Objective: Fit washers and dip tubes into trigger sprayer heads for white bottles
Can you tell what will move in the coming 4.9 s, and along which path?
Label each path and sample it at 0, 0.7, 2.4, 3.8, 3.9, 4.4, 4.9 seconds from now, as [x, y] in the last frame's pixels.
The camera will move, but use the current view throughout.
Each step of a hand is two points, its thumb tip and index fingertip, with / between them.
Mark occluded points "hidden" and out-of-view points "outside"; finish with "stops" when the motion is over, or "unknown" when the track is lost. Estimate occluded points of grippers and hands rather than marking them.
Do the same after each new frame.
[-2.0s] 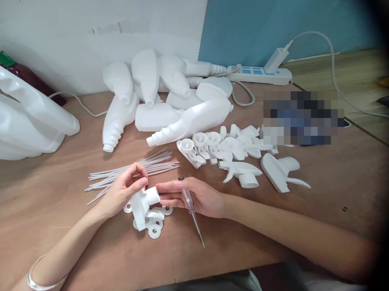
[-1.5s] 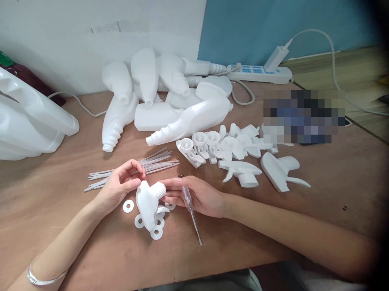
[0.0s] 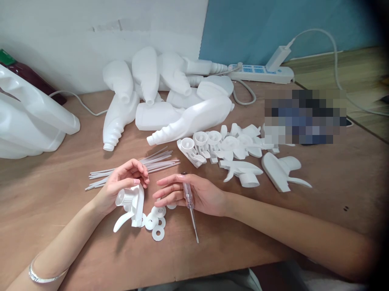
white trigger sprayer head: [132, 205] [130, 208] [182, 167] [207, 169] [211, 169] [206, 168] [206, 168]
clear-handled screwdriver: [191, 208] [187, 208] [163, 225] [161, 231] [159, 230] [159, 228] [152, 223]
white plastic bottle: [52, 110] [52, 110] [52, 110] [52, 110] [52, 110] [52, 110] [37, 105]
left hand: [142, 181]/[142, 174] [144, 178]/[143, 176] [177, 156]/[169, 157] [206, 173]/[197, 171] [210, 172]/[203, 170] [99, 143]/[96, 139] [92, 136]/[81, 126]
right hand: [176, 176]/[159, 186] [183, 162]/[171, 183] [176, 190]/[175, 201] [178, 196]/[170, 209] [177, 195]/[169, 209] [181, 200]/[173, 204] [178, 205]/[170, 203]

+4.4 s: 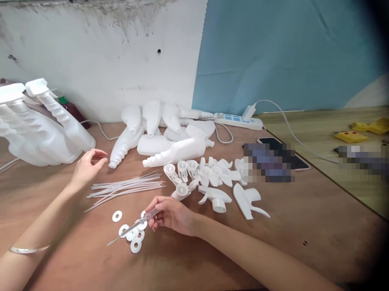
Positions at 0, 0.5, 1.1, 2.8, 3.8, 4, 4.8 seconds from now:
clear-handled screwdriver: [136, 225] [131, 220] [132, 222] [116, 214] stops
white plastic bottle: [74, 129] [71, 129] [70, 126] hidden [84, 172] [90, 174] [95, 176]
white trigger sprayer head with dip tube: [37, 88] [29, 88] [33, 89] hidden [101, 199] [75, 203] hidden
left hand: [108, 160]/[107, 157] [103, 154]/[98, 146] [102, 144]/[90, 137] unknown
right hand: [156, 208]/[150, 212] [154, 212]/[149, 210] [152, 216]/[148, 214] [149, 222]/[155, 189] [156, 212]/[159, 197] [152, 220]/[158, 202] [144, 217]/[141, 213]

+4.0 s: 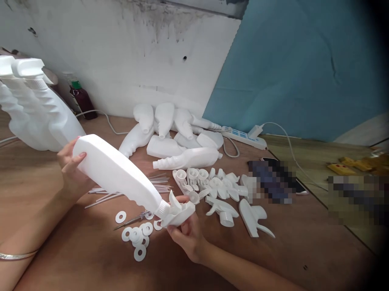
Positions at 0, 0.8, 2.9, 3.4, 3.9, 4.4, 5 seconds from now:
white plastic bottle: [114, 170] [121, 173] [124, 178] [120, 176] [119, 173] [124, 176] [121, 176]
white trigger sprayer head with dip tube: [177, 213] [177, 216] [182, 219] [176, 221] [173, 222] [174, 224] [174, 226]
left hand: [108, 169]/[87, 156] [107, 169]/[100, 157] unknown
right hand: [167, 227]/[172, 208] [161, 223]/[155, 218] [160, 230]/[154, 209] [160, 222]/[154, 210] [160, 221]/[159, 195] [159, 224]/[152, 213] [161, 227]/[153, 220]

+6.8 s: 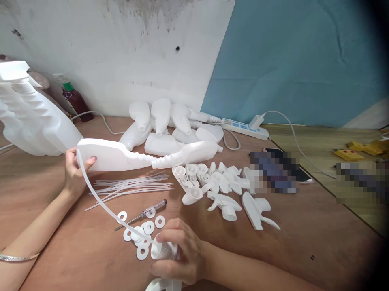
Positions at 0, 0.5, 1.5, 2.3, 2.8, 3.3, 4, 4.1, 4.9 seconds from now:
white plastic bottle: [111, 155] [123, 159] stops
white trigger sprayer head with dip tube: [167, 263] [165, 264] [169, 261] [167, 218] [167, 218] [168, 219] [169, 214] [169, 213] [170, 211]
left hand: [96, 157]/[84, 150] [114, 167]/[97, 147] [105, 165]/[89, 151] [151, 222]/[146, 222] [151, 221]/[142, 228] [153, 219]/[141, 226] [153, 215]/[143, 217] [153, 215]/[141, 218] [153, 213]/[148, 218]
right hand: [160, 268]/[153, 267] [156, 269]/[152, 268] [164, 269]/[153, 254] [159, 234]/[155, 221] [151, 242]/[162, 218] [151, 239]/[158, 215] [152, 232]/[163, 213] [152, 232]/[163, 213] [151, 228]/[166, 213]

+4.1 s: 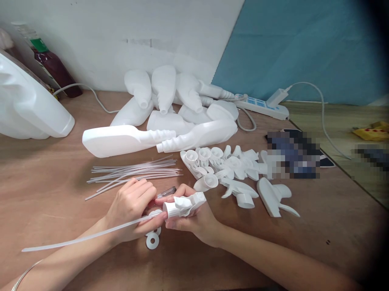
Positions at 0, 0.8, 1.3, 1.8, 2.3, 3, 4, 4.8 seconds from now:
left hand: [164, 208]/[150, 211] [164, 206]/[158, 210] [164, 209]/[154, 223] [165, 208]/[151, 221] [165, 209]/[151, 223] [166, 211]/[150, 224] [165, 212]/[153, 228] [166, 212]/[148, 226]

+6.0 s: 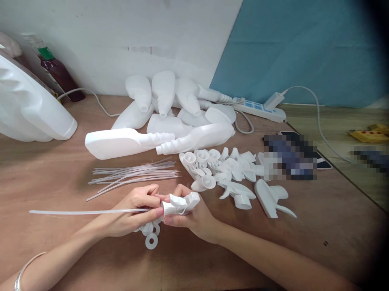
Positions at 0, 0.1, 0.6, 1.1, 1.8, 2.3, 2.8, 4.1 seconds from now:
white trigger sprayer head with dip tube: [180, 205] [180, 205] [181, 205] [180, 204] [181, 204] [180, 204] [180, 204] [182, 215]
right hand: [164, 225]/[179, 207] [164, 225]/[179, 207] [166, 227]/[180, 207] [166, 228]/[180, 207] [167, 226]/[181, 207] [167, 227]/[180, 207] [168, 227]/[181, 207] [166, 232]/[171, 211]

